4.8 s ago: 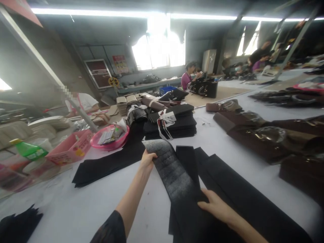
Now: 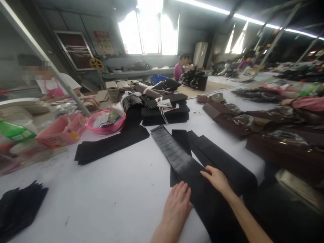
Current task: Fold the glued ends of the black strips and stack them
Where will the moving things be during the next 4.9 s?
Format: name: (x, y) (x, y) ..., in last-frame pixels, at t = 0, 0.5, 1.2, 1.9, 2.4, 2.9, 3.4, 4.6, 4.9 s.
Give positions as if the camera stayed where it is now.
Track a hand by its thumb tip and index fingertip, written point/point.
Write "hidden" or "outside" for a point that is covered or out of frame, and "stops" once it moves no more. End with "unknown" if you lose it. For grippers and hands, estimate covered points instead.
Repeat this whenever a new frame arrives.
stack of black strips with glued ends: (195, 181) (195, 175) (177, 152) stops
black strip with glued end: hidden hidden (202, 152) (202, 152) (201, 184) (197, 191) (199, 194) (187, 216) (179, 218)
left hand: (190, 202)/(191, 188) (196, 203)/(192, 186) (196, 203)/(191, 186) (188, 184)/(186, 171) (179, 174)/(185, 172) (182, 178)/(182, 173) (183, 179)/(183, 174) (177, 206)/(178, 194) (168, 199)/(167, 190)
right hand: (201, 170)/(206, 174) (202, 167)/(205, 172) (189, 138)/(193, 140) (192, 138)/(195, 141) (197, 169)/(195, 168) (199, 161)/(197, 161) (191, 158)/(190, 160) (190, 153)/(189, 152) (189, 153)/(188, 150)

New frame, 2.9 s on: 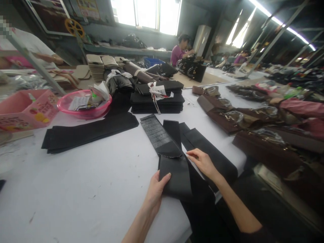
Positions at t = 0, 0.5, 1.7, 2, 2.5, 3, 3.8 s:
black strip with glued end: (185, 186) (186, 189) (173, 213) (164, 214) (163, 218) (163, 217) (152, 225)
black strip with glued end: hidden (196, 179) (190, 172) (190, 172) (190, 174) (188, 182) (188, 182)
left hand: (171, 173)/(171, 167) (172, 174)/(172, 168) (163, 203)/(165, 189) (154, 196)/(154, 184) (152, 195)/(153, 183) (149, 195)/(149, 182) (132, 197)/(133, 184)
right hand: (190, 156)/(188, 156) (182, 152)/(180, 153) (181, 146)/(180, 145) (180, 146)/(180, 143) (180, 148)/(180, 144) (176, 165)/(172, 167) (161, 231)/(153, 227)

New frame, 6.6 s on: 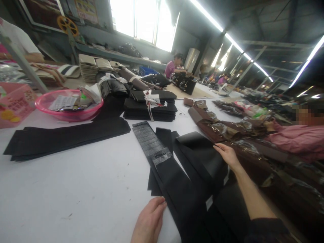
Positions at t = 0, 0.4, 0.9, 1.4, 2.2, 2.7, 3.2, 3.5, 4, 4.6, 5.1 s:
black strip with glued end: (213, 159) (218, 147) (211, 154) (205, 160) stops
black strip with glued end: (182, 191) (182, 191) (182, 191) (182, 191) (182, 191) (182, 191) (181, 190) (182, 188) (182, 186) (181, 177) (198, 168)
left hand: (161, 214)/(168, 205) (161, 213)/(169, 205) (161, 212)/(169, 205) (161, 212)/(169, 205) (160, 212)/(169, 206) (159, 213)/(168, 206) (159, 213)/(169, 206) (159, 213)/(169, 206) (162, 198)/(169, 185) (167, 184)/(165, 174) (166, 179)/(162, 165)
right hand: (214, 147)/(214, 145) (220, 133)/(220, 132) unknown

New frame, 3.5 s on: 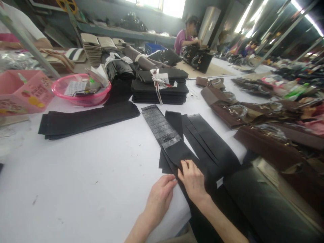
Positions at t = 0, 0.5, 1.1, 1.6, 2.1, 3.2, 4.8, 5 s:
black strip with glued end: (192, 169) (193, 167) (192, 159) (210, 152) (258, 156) (154, 204) (137, 200) (137, 200)
left hand: (170, 188)/(179, 183) (173, 176)/(179, 166) (178, 164)/(175, 156) (177, 160)/(172, 147) (176, 161)/(174, 151) (137, 196)/(143, 188) unknown
right hand: (182, 169)/(181, 162) (186, 162)/(185, 162) (188, 161)/(188, 166) (218, 155)/(217, 158) (267, 153)/(265, 150) (163, 192)/(161, 179) (176, 126)/(182, 127) (176, 127)/(179, 129)

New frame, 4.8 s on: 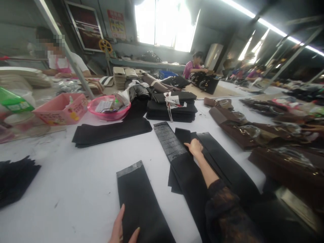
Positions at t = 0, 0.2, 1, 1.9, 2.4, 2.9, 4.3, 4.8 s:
folded black strip: (185, 142) (186, 140) (196, 128) (222, 165) (187, 188) (170, 213) outside outside
right hand: (185, 144)/(190, 144) (184, 144)/(188, 146) (203, 113)/(208, 113) (231, 143)/(235, 130) (198, 173)/(193, 154) (183, 203)/(175, 172) outside (148, 195)/(142, 188)

